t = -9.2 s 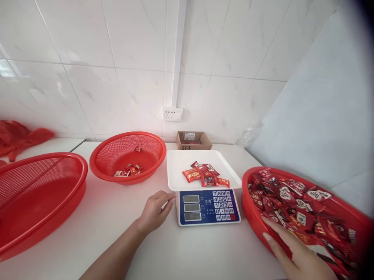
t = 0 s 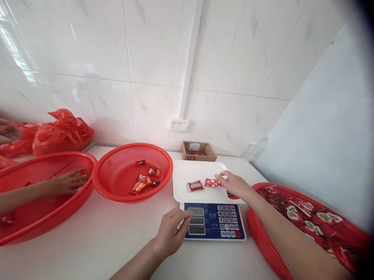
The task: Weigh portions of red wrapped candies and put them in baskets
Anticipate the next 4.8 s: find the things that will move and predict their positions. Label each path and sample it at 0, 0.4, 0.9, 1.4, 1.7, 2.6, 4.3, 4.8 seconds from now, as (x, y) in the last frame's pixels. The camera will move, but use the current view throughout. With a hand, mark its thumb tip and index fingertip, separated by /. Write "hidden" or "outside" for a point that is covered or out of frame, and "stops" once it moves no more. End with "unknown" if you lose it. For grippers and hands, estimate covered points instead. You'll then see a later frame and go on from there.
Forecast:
red candy with white label: hidden hidden hidden hidden (280, 207) (211, 174) (209, 185) (209, 185)
left hand: (189, 218)/(194, 216) (189, 218)/(194, 216) (192, 221)/(197, 218) (194, 222)/(197, 218) (193, 220)/(196, 217) (191, 221)/(197, 220) (195, 223)/(198, 221) (193, 220)/(196, 219)
right hand: (216, 174)/(219, 178) (211, 179)/(209, 178) (279, 235)/(269, 217) (280, 205)/(284, 197) (276, 208)/(274, 201) (212, 176)/(210, 174) (266, 229)/(258, 226) (260, 206)/(257, 211)

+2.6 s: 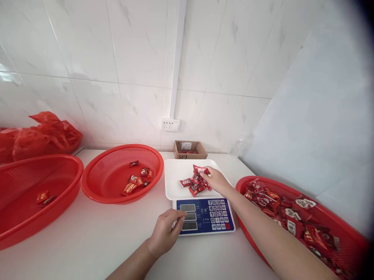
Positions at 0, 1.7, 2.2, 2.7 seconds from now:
red candy with white label: (201, 171) (199, 182) stops
right hand: (202, 173)/(200, 172) (251, 219)/(245, 218) (247, 198)/(244, 203) (210, 189)/(210, 195)

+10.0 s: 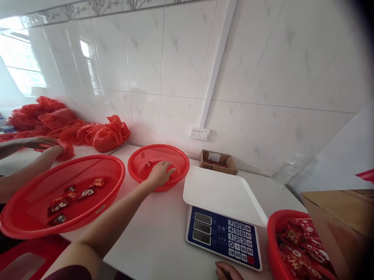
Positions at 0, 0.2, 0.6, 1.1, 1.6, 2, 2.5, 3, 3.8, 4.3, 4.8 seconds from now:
square red packet with gold characters: hidden hidden hidden hidden hidden outside outside (209, 188) (202, 187) (202, 185) (207, 185)
flat bright red packet: hidden hidden hidden hidden hidden outside outside (285, 264) (221, 190) (225, 186) (225, 186)
left hand: (173, 168)/(173, 165) (187, 195)/(190, 186) (187, 213)/(191, 211) (186, 211)/(189, 211) (186, 212)/(189, 210) (187, 212)/(189, 211) (186, 212)/(189, 211) (183, 209)/(187, 208) (184, 211)/(189, 212) (185, 211)/(189, 212) (187, 214)/(190, 213)

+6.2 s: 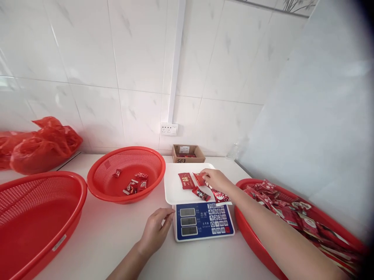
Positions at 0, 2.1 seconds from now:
right hand: (204, 177)/(199, 175) (269, 243)/(268, 230)

